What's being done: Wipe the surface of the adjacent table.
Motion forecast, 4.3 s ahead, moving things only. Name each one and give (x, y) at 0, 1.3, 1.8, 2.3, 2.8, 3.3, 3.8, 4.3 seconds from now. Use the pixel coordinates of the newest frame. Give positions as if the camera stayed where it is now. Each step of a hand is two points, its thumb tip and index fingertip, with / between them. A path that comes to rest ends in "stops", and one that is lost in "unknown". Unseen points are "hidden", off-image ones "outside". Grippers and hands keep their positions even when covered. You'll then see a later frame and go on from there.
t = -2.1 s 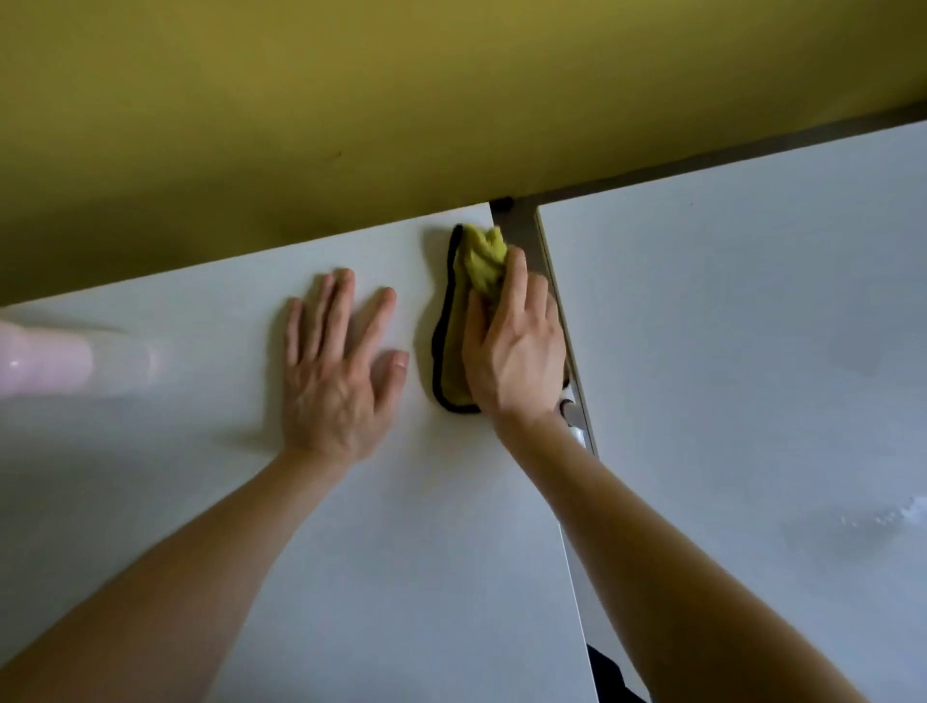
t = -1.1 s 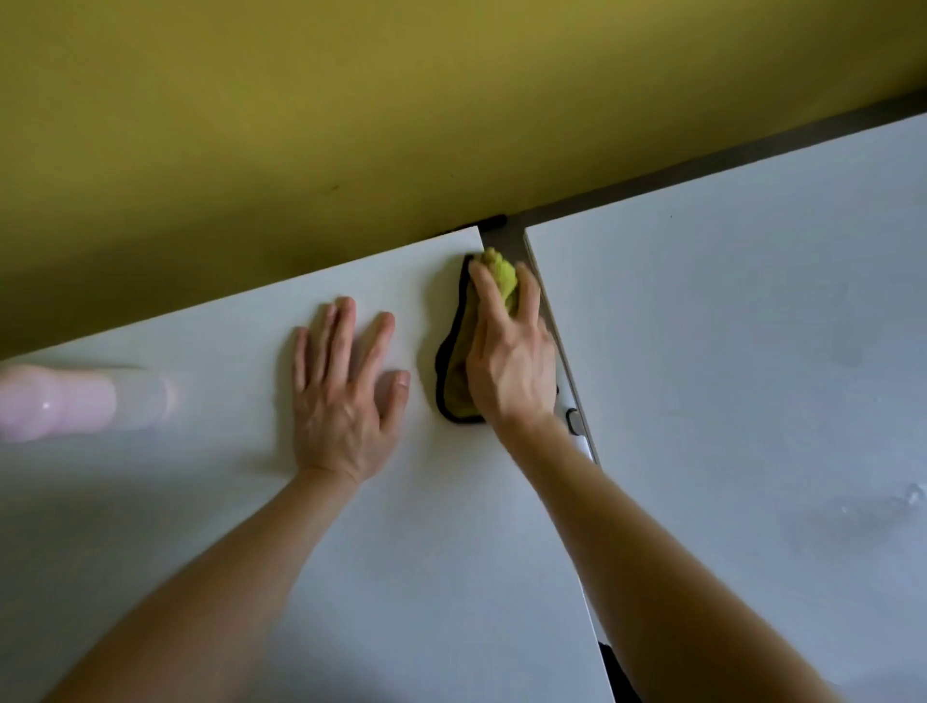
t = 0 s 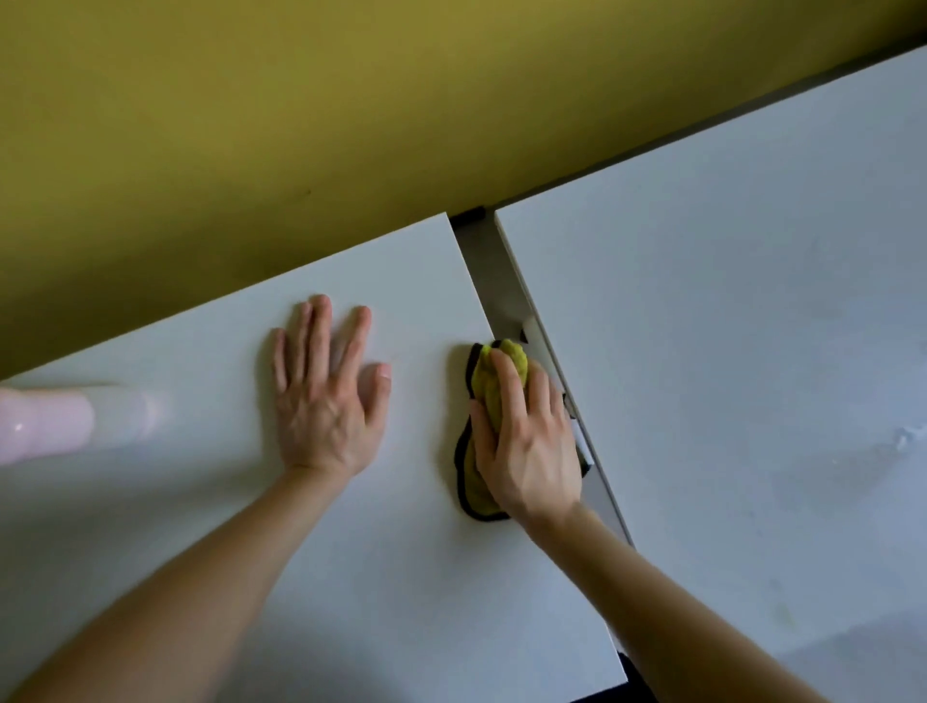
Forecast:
yellow-green cloth with black trim: (497, 423) (603, 641) (591, 631) outside (522, 684) outside outside outside
left hand: (375, 357)/(349, 305) outside/(432, 559) outside/(436, 561) outside/(409, 636) (360, 682)/(397, 637) (363, 681)/(399, 639) stops
right hand: (483, 399)/(504, 351) (583, 605)/(610, 569) (575, 592)/(611, 561) outside (540, 686)/outside (502, 701)/outside outside outside

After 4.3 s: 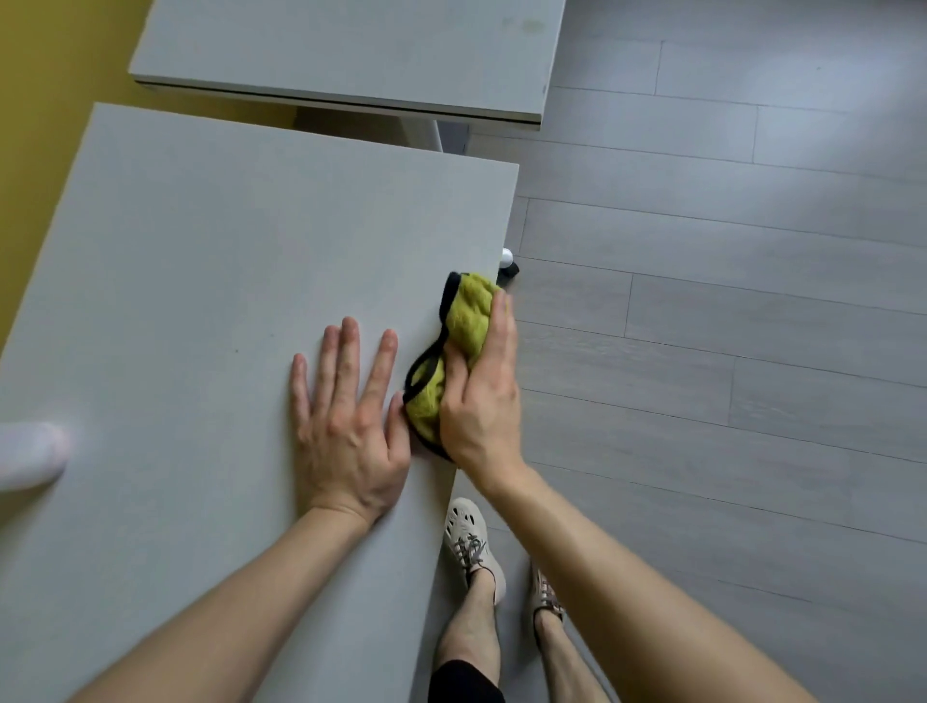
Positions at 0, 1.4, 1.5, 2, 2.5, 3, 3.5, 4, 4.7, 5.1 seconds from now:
yellow-green cloth with black trim: (453, 359) (450, 368) (423, 482) (414, 552) (385, 680) (410, 595) (405, 618) outside outside outside
left hand: (393, 392)/(379, 329) (361, 546)/(355, 478) (360, 547)/(355, 480) (365, 539)/(359, 474) (334, 622)/(332, 561) outside outside outside outside outside
right hand: (450, 340)/(498, 284) (455, 362)/(481, 299) (433, 472)/(460, 411) (412, 535)/(442, 471) (361, 663)/(422, 590) (388, 593)/(445, 532) (397, 606)/(434, 548) outside/(375, 679) outside outside

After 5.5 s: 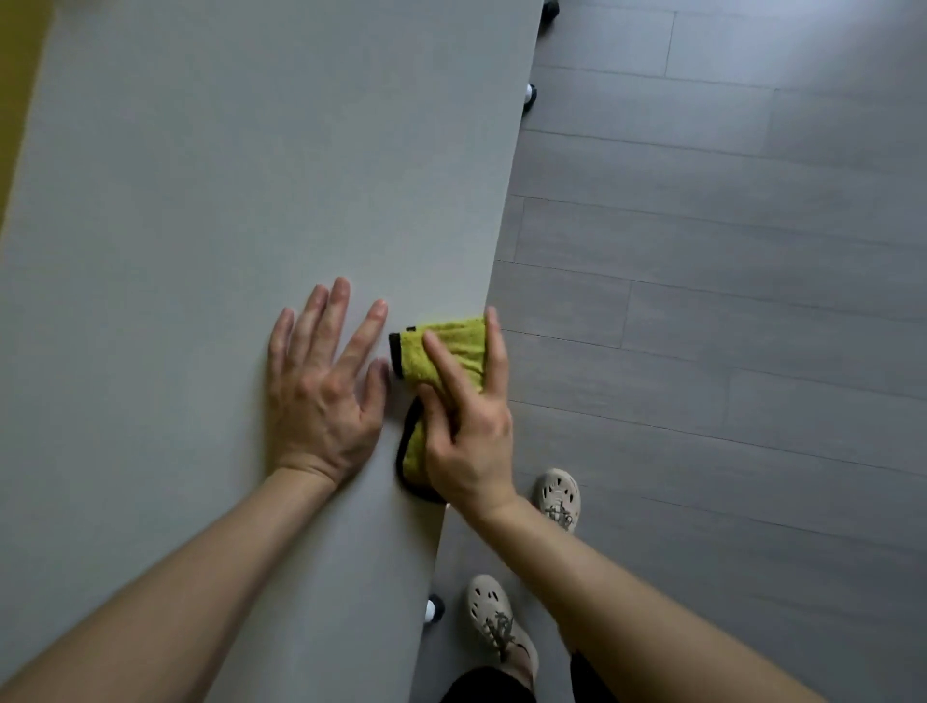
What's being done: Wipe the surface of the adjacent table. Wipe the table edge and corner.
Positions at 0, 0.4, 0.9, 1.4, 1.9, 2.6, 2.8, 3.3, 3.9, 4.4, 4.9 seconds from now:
yellow-green cloth with black trim: (439, 399) (453, 322) (462, 296) (439, 427) (407, 599) (427, 567) outside outside outside outside outside
left hand: (377, 347)/(371, 292) (375, 346)/(373, 293) (376, 343)/(373, 291) (343, 620)/(338, 560) (343, 635)/(335, 576) (365, 593)/(361, 537) (361, 598)/(357, 538) (327, 682)/(325, 592) outside/(285, 698) outside outside
right hand: (425, 380)/(427, 329) (446, 307)/(457, 255) (451, 278)/(461, 227) (422, 406)/(430, 355) (398, 581)/(405, 531) (419, 557)/(434, 512) outside outside outside outside outside

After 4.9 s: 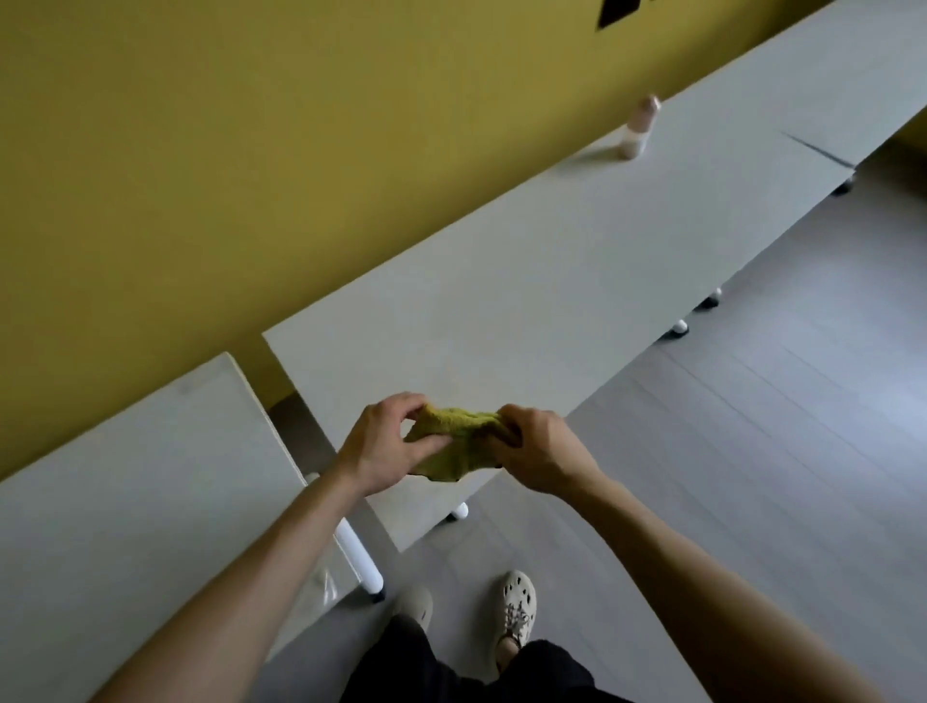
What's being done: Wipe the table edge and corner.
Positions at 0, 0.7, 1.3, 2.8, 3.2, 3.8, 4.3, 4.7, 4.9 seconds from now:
yellow-green cloth with black trim: (456, 441) (314, 457) (286, 436) (297, 401) (293, 392) (283, 375) (304, 409) (352, 478) (314, 423)
left hand: (450, 435)/(427, 432) (297, 435)/(281, 424) (299, 415)/(256, 414) (306, 383)/(259, 377) (297, 380)/(267, 355) (280, 358)/(251, 344) (303, 387)/(270, 374) (352, 455)/(312, 437) (309, 402)/(273, 393)
right hand: (484, 436)/(495, 440) (299, 388)/(303, 410) (345, 370)/(355, 369) (321, 356)/(302, 342) (319, 355)/(303, 343) (321, 353)/(303, 340) (320, 357)/(300, 341) (363, 405)/(350, 383) (357, 420)/(340, 394)

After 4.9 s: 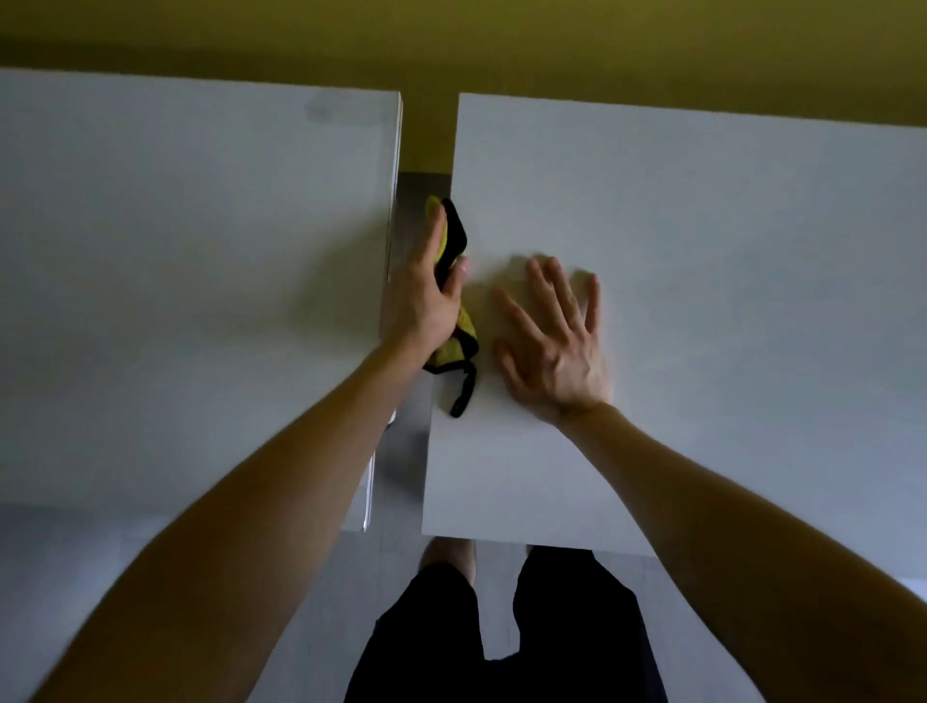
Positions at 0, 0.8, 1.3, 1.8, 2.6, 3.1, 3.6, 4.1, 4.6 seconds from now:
yellow-green cloth with black trim: (449, 287) (434, 437) (437, 338) (450, 280) (480, 124) (563, 147) (633, 101) (623, 95) (652, 102)
left hand: (463, 256)/(430, 204) (446, 409)/(419, 357) (458, 294)/(428, 238) (465, 245)/(437, 186) (485, 85)/(496, 30) (505, 118)/(476, 93) (492, 198)/(461, 153) (498, 215)/(496, 165) (496, 216)/(495, 165)
right hand: (502, 336)/(507, 281) (491, 338)/(491, 286) (499, 329)/(513, 265) (547, 241)/(561, 179) (544, 238)/(559, 174) (669, 141)/(672, 116) (599, 95)/(614, 63) (580, 68)/(601, 92) (609, 76)/(619, 86)

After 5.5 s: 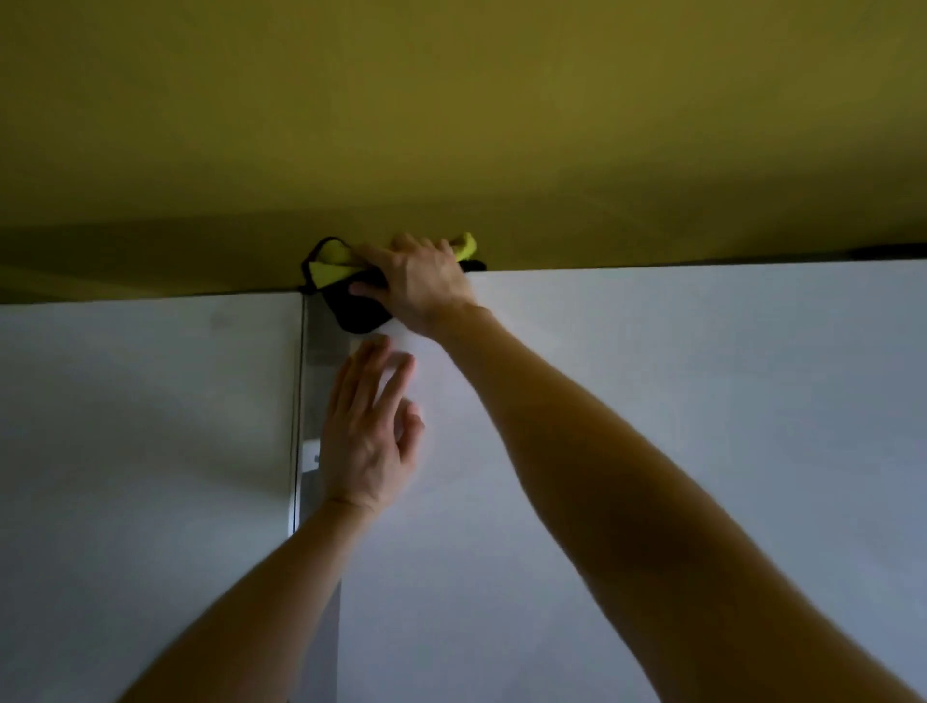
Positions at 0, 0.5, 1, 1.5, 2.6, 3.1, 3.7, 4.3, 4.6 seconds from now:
yellow-green cloth with black trim: (384, 275) (523, 269) (908, 260) (621, 273) (756, 293) (659, 292) (648, 297) (782, 303) outside
left hand: (411, 394)/(404, 350) (409, 393)/(402, 349) (623, 390)/(597, 339) (603, 394)/(586, 341) (611, 386)/(591, 339) (609, 386)/(595, 337) (611, 385)/(593, 337) (665, 388)/(640, 348) (851, 368)/(817, 326)
right hand: (353, 283)/(361, 250) (472, 263)/(492, 256) (868, 256)/(862, 242) (607, 280)/(596, 250) (798, 342)/(747, 305) (624, 259)/(639, 273) (627, 262)/(632, 279) (772, 264)/(764, 280) outside

